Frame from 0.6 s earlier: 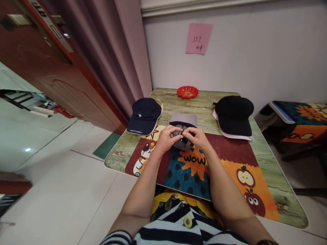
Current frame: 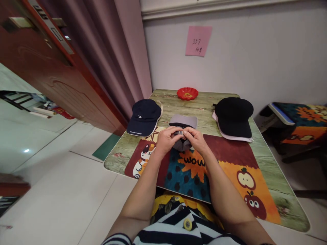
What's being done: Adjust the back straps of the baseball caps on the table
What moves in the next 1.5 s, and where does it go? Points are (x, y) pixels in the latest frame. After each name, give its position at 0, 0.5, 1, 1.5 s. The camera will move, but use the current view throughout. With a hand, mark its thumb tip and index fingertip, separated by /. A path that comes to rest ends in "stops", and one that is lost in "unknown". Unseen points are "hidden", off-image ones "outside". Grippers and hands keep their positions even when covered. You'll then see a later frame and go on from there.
left hand: (183, 135)/(183, 131) (183, 138)/(181, 133) (182, 137)/(182, 134) (176, 136)/(175, 130)

